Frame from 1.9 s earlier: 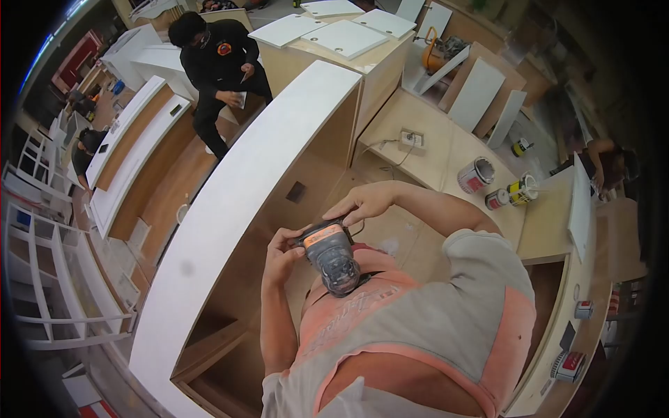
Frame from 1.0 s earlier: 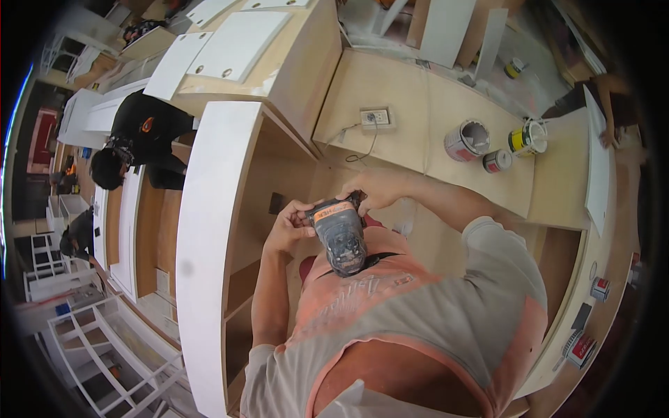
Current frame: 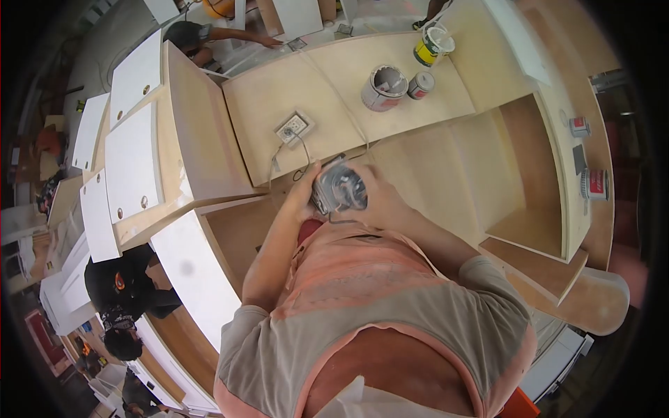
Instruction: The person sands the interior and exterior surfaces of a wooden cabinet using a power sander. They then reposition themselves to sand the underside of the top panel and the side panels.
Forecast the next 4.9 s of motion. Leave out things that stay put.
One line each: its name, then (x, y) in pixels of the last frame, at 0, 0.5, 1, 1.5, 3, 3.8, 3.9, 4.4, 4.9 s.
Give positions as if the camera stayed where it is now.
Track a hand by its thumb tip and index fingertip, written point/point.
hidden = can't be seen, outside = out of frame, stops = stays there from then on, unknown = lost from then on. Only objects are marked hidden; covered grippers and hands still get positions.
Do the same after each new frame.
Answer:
grey and orange power sander: (339, 188) (394, 72) (391, 37) (266, 67) (182, 77) (182, 51) stops
black power cord: (306, 167) (393, 147) (321, 164) (276, 203) (213, 124) (205, 106) (211, 108) (210, 99) (215, 101)
left hand: (318, 162)/(337, 171) (389, 154)/(394, 167) (284, 225)/(276, 233) (209, 226)/(198, 231) (179, 179)/(165, 199) (173, 175)/(159, 183) (173, 178)/(158, 184) (174, 170)/(158, 180) (174, 176)/(159, 183)
right hand: (347, 215)/(354, 165) (406, 89)/(415, 77) (400, 40)/(411, 37) (280, 66)/(281, 55) (194, 84)/(191, 60) (188, 57)/(190, 37) (191, 62)/(191, 42) (191, 46)/(200, 37) (193, 51)/(199, 41)

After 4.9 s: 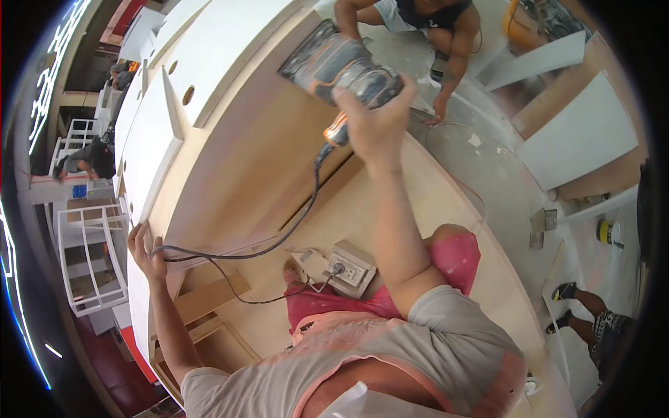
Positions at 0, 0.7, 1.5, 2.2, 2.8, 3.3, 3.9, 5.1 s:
grey and orange power sander: (337, 69) (321, 71) (332, 68) (345, 79) (355, 108) (356, 106) (331, 96) (358, 103)
right hand: (342, 91)/(393, 75) (321, 92)/(384, 65) (335, 83)/(379, 74) (361, 83)/(397, 78) (365, 119)/(390, 113) (367, 110)/(393, 106) (342, 108)/(378, 91) (371, 109)/(396, 104)

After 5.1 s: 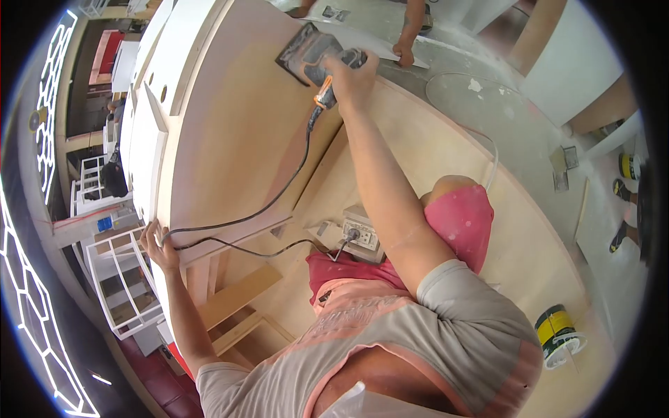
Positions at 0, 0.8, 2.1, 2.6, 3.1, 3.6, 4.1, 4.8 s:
grey and orange power sander: (319, 61) (273, 48) (276, 40) (270, 24) (325, 80) (350, 91) (350, 72) (316, 39)
black power cord: (230, 223) (224, 220) (214, 198) (217, 208) (232, 222) (236, 194) (244, 193) (248, 193)
left hand: (164, 229)/(155, 221) (164, 228)/(154, 220) (166, 229)/(154, 221) (165, 228)/(154, 220) (164, 229)/(154, 221) (166, 228)/(154, 220) (175, 227)/(154, 215) (176, 223)/(156, 212)
right hand: (330, 61)/(360, 52) (279, 61)/(314, 23) (291, 58)/(300, 20) (280, 34)/(314, 1) (334, 83)/(356, 75) (367, 86)/(374, 86) (365, 71)/(380, 69) (335, 30)/(357, 20)

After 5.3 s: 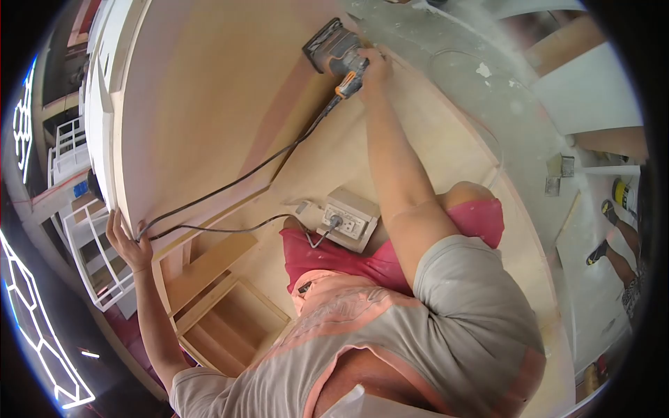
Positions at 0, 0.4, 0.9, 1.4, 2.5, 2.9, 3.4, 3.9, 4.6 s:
grey and orange power sander: (338, 53) (354, 25) (352, 34) (353, 23) (349, 27) (349, 37) (329, 13) (332, 8) outside
black power cord: (209, 195) (207, 177) (218, 169) (218, 173) (216, 179) (213, 180) (217, 185) (218, 182) (212, 187)
right hand: (363, 50)/(371, 48) (380, 24)/(385, 27) (381, 29)/(381, 33) (387, 18)/(387, 24) (384, 24)/(384, 28) (377, 32)/(377, 35) (356, 7)/(365, 7) outside/(373, 1) outside

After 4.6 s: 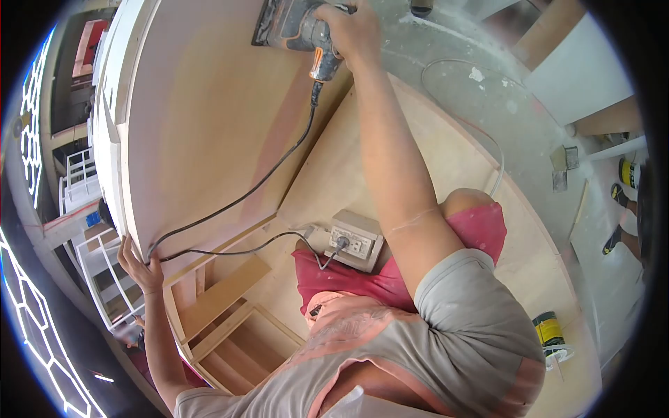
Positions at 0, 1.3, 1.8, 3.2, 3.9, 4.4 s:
grey and orange power sander: (299, 25) (286, 16) (245, 16) (155, 140) (301, 9) (206, 17)
black power cord: (214, 213) (207, 226) (200, 237) (196, 250) (188, 226) (180, 255)
right hand: (323, 11)/(342, 8) (302, 6)/outside (258, 3)/outside (173, 153)/(163, 127) outside (196, 13)/outside

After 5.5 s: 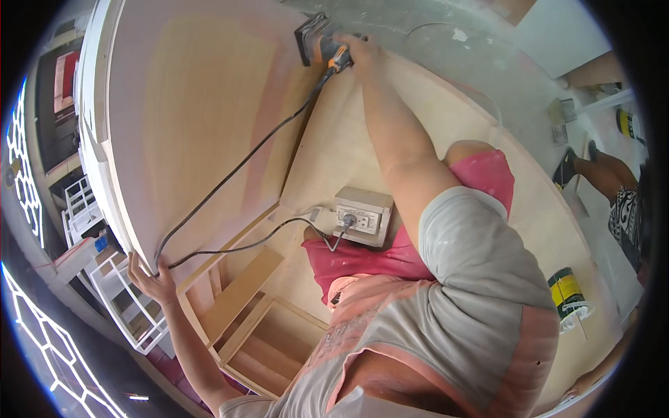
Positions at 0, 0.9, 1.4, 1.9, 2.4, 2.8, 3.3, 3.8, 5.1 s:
grey and orange power sander: (325, 43) (326, 43) (329, 41) (329, 52) (332, 20) outside outside outside (315, 77)
black power cord: (209, 196) (207, 177) (208, 177) (214, 190) (215, 176) (215, 173) (188, 169) (205, 174) (230, 210)
left hand: (158, 254)/(134, 251) (158, 255)/(134, 251) (158, 255)/(135, 251) (157, 255)/(134, 252) (161, 256)/(134, 253) (170, 255)/(133, 248) (176, 250)/(131, 248) stops
right hand: (337, 38)/(349, 35) (347, 33)/(343, 44) (343, 28)/(350, 39) (335, 50)/(341, 58) (340, 26)/(353, 17) outside outside outside (325, 88)/(341, 68)

